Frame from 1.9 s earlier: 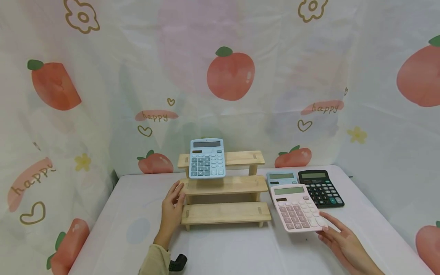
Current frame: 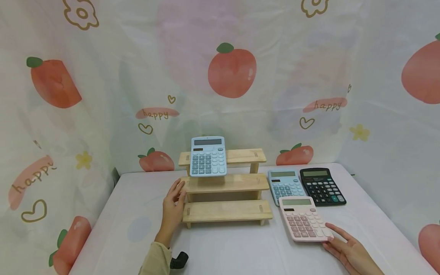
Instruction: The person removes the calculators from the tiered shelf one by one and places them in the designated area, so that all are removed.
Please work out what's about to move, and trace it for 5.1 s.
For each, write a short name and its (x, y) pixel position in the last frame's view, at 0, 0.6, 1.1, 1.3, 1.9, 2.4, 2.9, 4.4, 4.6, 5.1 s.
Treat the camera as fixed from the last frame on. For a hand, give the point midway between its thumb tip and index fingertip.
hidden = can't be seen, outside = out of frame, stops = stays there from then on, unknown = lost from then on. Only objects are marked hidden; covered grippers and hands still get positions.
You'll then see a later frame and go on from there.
right hand: (335, 228) (333, 230) (334, 230) (335, 229) (337, 228) (334, 217) (315, 203) (250, 183) (245, 178) (235, 169)

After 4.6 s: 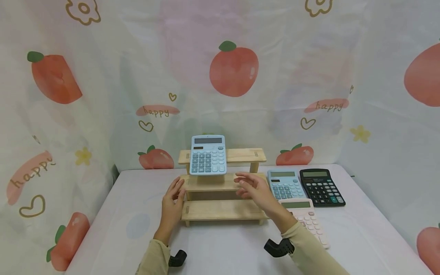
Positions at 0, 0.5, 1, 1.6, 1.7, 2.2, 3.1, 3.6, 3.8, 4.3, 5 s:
light blue calculator: (208, 155) (208, 155) (208, 155) (209, 155) (210, 156) (215, 157) (238, 167) (248, 173) (253, 174) (266, 180) (284, 186)
right hand: (245, 177) (235, 168) (231, 164) (230, 164) (232, 164) (238, 166) (261, 178) (272, 183) (277, 185) (290, 191) (309, 196)

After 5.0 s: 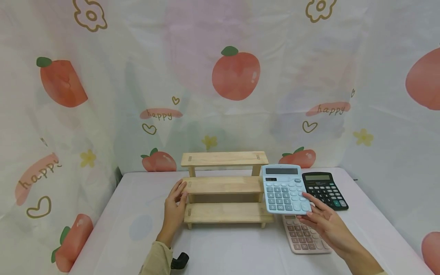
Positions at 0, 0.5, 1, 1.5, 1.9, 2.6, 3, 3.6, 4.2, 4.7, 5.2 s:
light blue calculator: (286, 189) (295, 194) (309, 200) (319, 204) (326, 208) (337, 214) (344, 217) (345, 222) stops
right hand: (311, 200) (322, 206) (336, 211) (346, 217) (352, 222) (366, 226) (373, 228) (375, 234) (375, 234) (378, 231) (377, 231)

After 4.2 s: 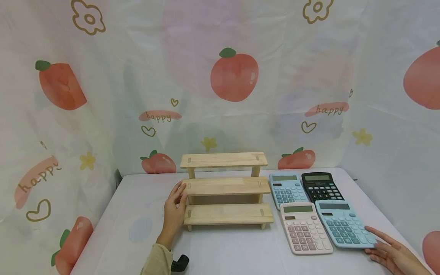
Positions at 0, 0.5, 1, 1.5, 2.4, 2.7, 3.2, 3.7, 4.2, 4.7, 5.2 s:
right hand: (376, 235) (378, 231) (377, 231) (381, 226) (346, 206) (339, 205) (329, 199) (315, 192) (304, 186) (291, 180) (280, 176)

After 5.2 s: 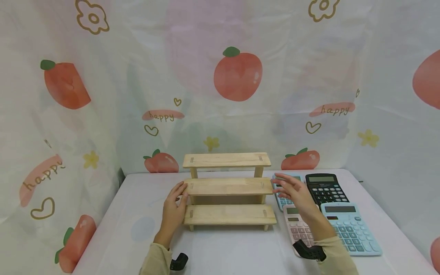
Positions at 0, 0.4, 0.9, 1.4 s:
right hand: (283, 177) (278, 175) (273, 173) unknown

